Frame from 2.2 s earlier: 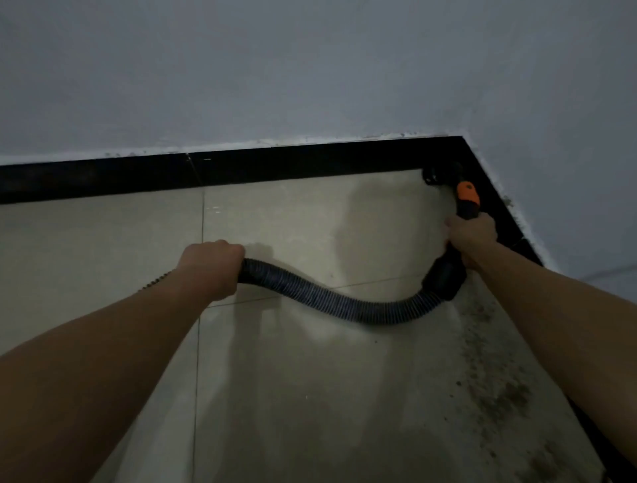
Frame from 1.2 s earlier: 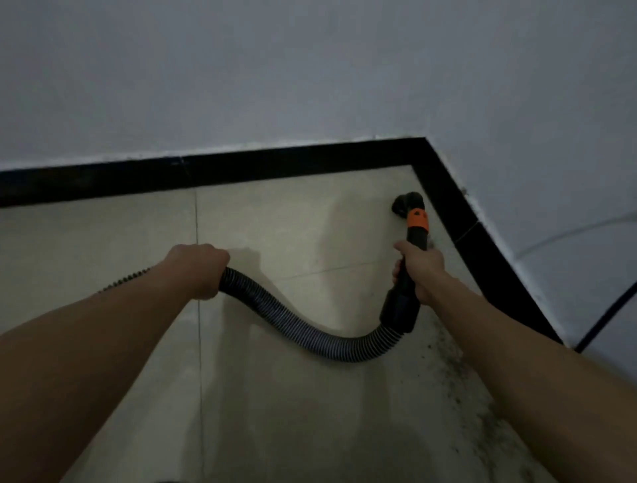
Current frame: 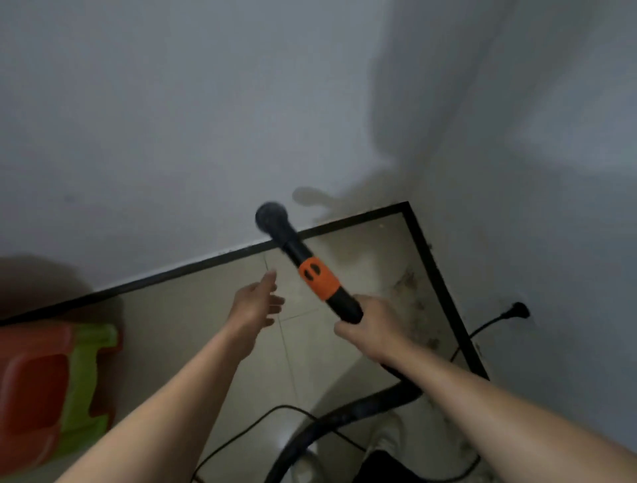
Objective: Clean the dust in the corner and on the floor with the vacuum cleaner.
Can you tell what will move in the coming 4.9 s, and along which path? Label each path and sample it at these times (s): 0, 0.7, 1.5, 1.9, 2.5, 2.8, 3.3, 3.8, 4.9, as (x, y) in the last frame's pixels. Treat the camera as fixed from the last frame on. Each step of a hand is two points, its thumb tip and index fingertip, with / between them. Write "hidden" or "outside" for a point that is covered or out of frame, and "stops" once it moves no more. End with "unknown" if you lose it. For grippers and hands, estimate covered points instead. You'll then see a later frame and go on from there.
black vacuum hose with orange-collared nozzle: (318, 278) (346, 230) (355, 260) (351, 277) (392, 257) (402, 297) (368, 273) (384, 280) (383, 289)
left hand: (273, 270)/(281, 290) (357, 190)/(350, 196) (371, 244)/(369, 244) (367, 269)/(364, 269) (366, 262)/(367, 253) (354, 271)/(363, 263) (337, 268)/(340, 261) (344, 268)/(345, 260) (349, 271)/(355, 260)
right hand: (338, 327)/(351, 326) (379, 357)/(386, 339) (370, 359)/(387, 349) (342, 308)/(354, 312) (386, 280)/(395, 278) (388, 317)/(394, 319) (357, 292)/(365, 294) (367, 296)/(375, 299) (366, 305)/(372, 309)

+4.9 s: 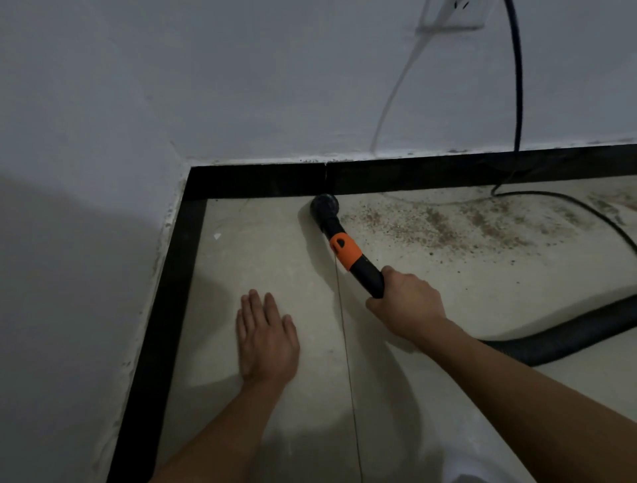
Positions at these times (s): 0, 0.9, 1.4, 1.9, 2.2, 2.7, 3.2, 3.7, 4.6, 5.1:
black vacuum hose with orange-collared nozzle: (345, 250) (368, 260) (386, 289) (504, 407) (508, 407) (515, 367) (520, 325) (490, 277) (478, 302) (437, 315)
left hand: (285, 316)/(264, 302) (307, 311)/(291, 295) (307, 312)/(289, 296) (318, 319)/(306, 302) (326, 324)/(312, 307) (334, 318)/(316, 299) (335, 318)/(316, 297) (336, 316)/(316, 295) (337, 314)/(317, 296) (332, 316)/(317, 297)
right hand: (371, 296)/(380, 284) (392, 309)/(401, 297) (415, 343)/(426, 333) (551, 476)/(565, 467) (558, 475)/(571, 470) (559, 438)/(568, 429) (553, 387)/(566, 384) (518, 331)/(526, 323) (512, 360)/(521, 354) (474, 366)/(482, 360)

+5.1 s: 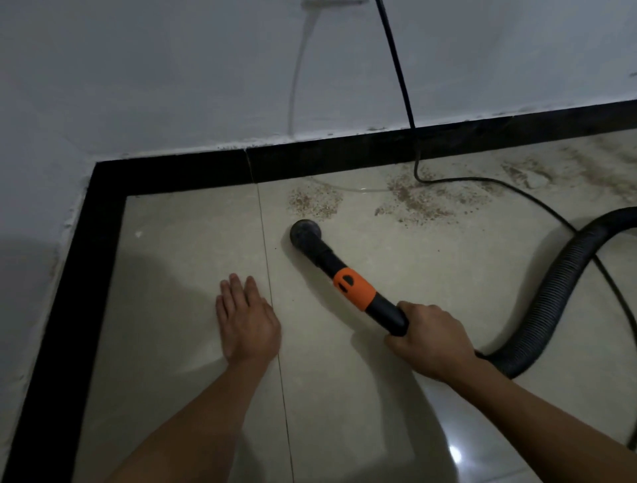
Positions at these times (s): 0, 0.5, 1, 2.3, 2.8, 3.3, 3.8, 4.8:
black vacuum hose with orange-collared nozzle: (354, 289) (330, 268) (367, 237) (338, 308) (445, 300) (427, 301) (511, 271) (427, 230)
left hand: (259, 302)/(246, 286) (261, 301)/(246, 285) (260, 302)/(245, 286) (245, 309)/(235, 293) (308, 318)/(299, 303) (350, 299)/(332, 283) stops
right hand: (388, 332)/(395, 325) (362, 309)/(368, 299) (392, 284)/(397, 275) (379, 354)/(386, 342) (469, 362)/(477, 353) (461, 352)/(470, 347) (524, 329)/(533, 321) (444, 280)/(453, 273)

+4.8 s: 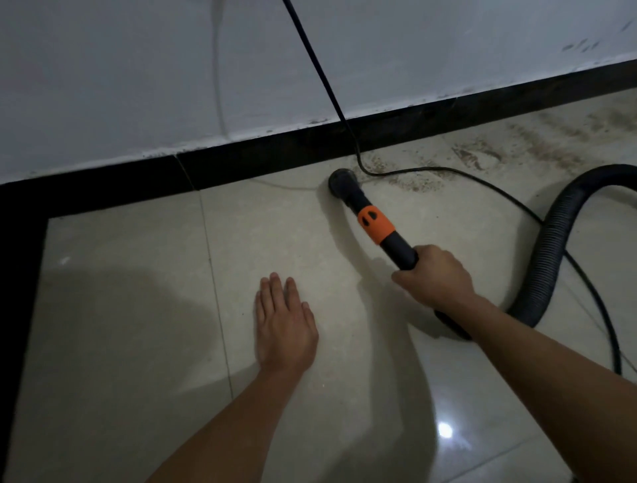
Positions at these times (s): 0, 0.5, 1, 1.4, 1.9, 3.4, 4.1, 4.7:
black vacuum hose with orange-collared nozzle: (375, 224) (363, 202) (393, 185) (404, 252) (521, 280) (554, 286) (478, 274) (480, 240)
black power cord: (488, 184) (488, 184) (488, 184) (488, 184) (488, 184) (530, 238) (451, 236) (451, 236)
left hand: (301, 304)/(284, 286) (300, 303)/(285, 286) (300, 304)/(284, 286) (298, 305)/(283, 288) (302, 307)/(284, 293) (354, 267)/(339, 250) (313, 259)/(312, 251) (372, 223)/(359, 221)
right hand: (396, 275)/(405, 266) (382, 252)/(391, 244) (403, 234)/(414, 227) (428, 305)/(436, 301) (534, 344)/(546, 339) (560, 352)/(574, 350) (492, 348)/(503, 344) (497, 295)/(507, 290)

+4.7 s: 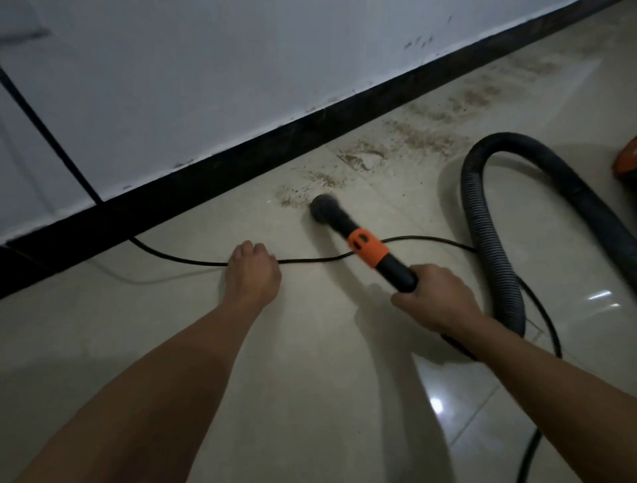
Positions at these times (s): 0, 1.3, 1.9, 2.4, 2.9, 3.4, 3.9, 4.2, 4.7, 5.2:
black vacuum hose with orange-collared nozzle: (367, 247) (316, 218) (351, 208) (333, 182) (383, 187) (315, 158) (354, 142) (364, 129) (388, 174) (442, 229)
left hand: (268, 254)/(257, 255) (265, 263)/(254, 253) (264, 264)/(254, 253) (265, 265)/(253, 253) (263, 264)/(253, 254) (264, 267)/(255, 255) (264, 262)/(257, 241) (295, 288)/(293, 286) (345, 228)/(332, 239) (378, 252)/(384, 250)
right hand: (395, 297)/(403, 288) (348, 253)/(355, 246) (373, 246)/(379, 239) (354, 218)/(359, 211) (402, 229)/(409, 222) (348, 197)/(356, 188) (376, 184)/(380, 177) (387, 173)/(391, 167) (420, 210)/(426, 203) (477, 275)/(488, 272)

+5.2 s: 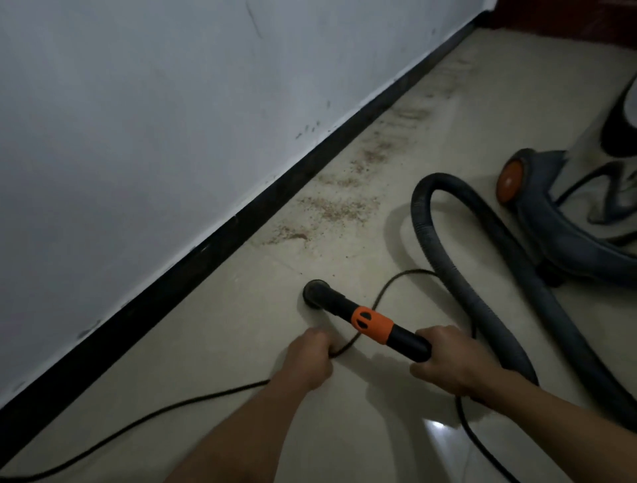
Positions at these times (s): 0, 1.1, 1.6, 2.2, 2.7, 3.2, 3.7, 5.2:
black vacuum hose with orange-collared nozzle: (372, 325) (411, 276) (364, 323) (350, 284) (345, 252) (323, 244) (302, 263) (339, 211)
left hand: (323, 354)/(329, 347) (291, 372)/(274, 389) (292, 338)/(263, 319) (275, 338)/(253, 326) (274, 337)/(254, 327) (251, 303)/(227, 294) stops
right hand: (415, 368)/(424, 361) (430, 325)/(439, 318) (403, 354)/(409, 347) (380, 320)/(386, 313) (369, 287)/(374, 280) (346, 279)/(350, 271) (332, 282)/(338, 276) (353, 247)/(359, 240)

